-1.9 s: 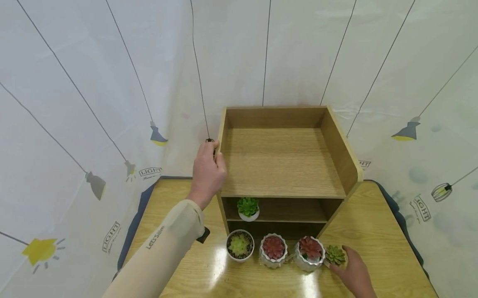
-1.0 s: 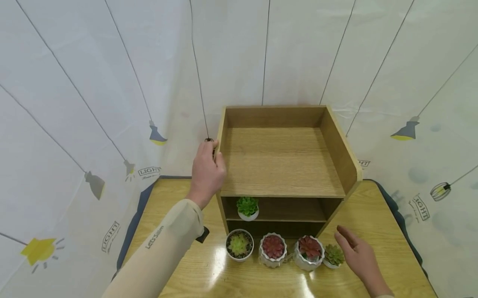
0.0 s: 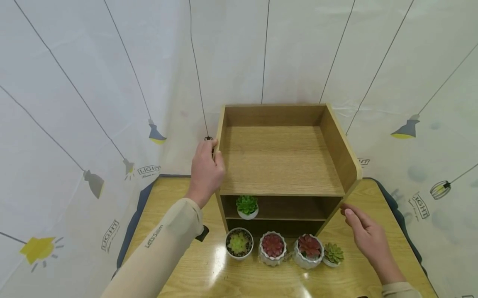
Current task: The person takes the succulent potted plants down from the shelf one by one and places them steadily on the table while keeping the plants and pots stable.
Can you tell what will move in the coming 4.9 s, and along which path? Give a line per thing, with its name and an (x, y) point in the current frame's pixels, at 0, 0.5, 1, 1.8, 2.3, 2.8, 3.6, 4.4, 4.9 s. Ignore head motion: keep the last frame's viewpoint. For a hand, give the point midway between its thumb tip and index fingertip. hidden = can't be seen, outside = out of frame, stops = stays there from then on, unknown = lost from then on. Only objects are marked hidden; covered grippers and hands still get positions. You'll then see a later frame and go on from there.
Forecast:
right hand: (340, 204) (343, 196) (348, 186) (350, 167) (349, 160) (346, 151) (350, 159) stops

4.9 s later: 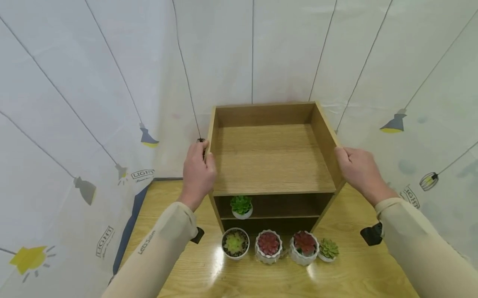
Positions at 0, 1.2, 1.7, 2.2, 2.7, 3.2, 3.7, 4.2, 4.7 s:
left hand: (212, 147) (213, 164) (210, 184) (217, 198) (223, 199) (227, 203) (233, 207) (236, 207) (239, 205)

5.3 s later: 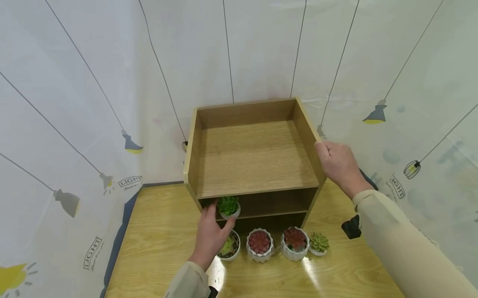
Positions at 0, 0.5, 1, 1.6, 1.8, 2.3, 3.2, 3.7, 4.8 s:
bright green succulent in white pot: (229, 207) (228, 207) (229, 207) (229, 207) (229, 207) (230, 207) (228, 216) (224, 219) (228, 244)
left hand: (228, 204) (230, 201) (232, 202) (232, 201) (232, 201) (233, 204) (231, 213) (227, 216) (233, 241)

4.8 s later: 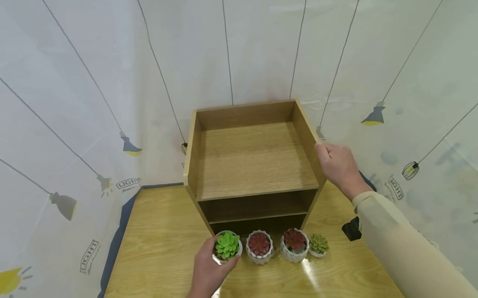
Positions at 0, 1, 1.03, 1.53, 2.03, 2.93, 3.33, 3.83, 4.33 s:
bright green succulent in white pot: (228, 246) (236, 263) (236, 263) (241, 266) stops
left hand: (233, 243) (240, 258) (241, 258) (244, 261) (244, 265) (244, 266) (244, 263) (242, 263) (241, 267)

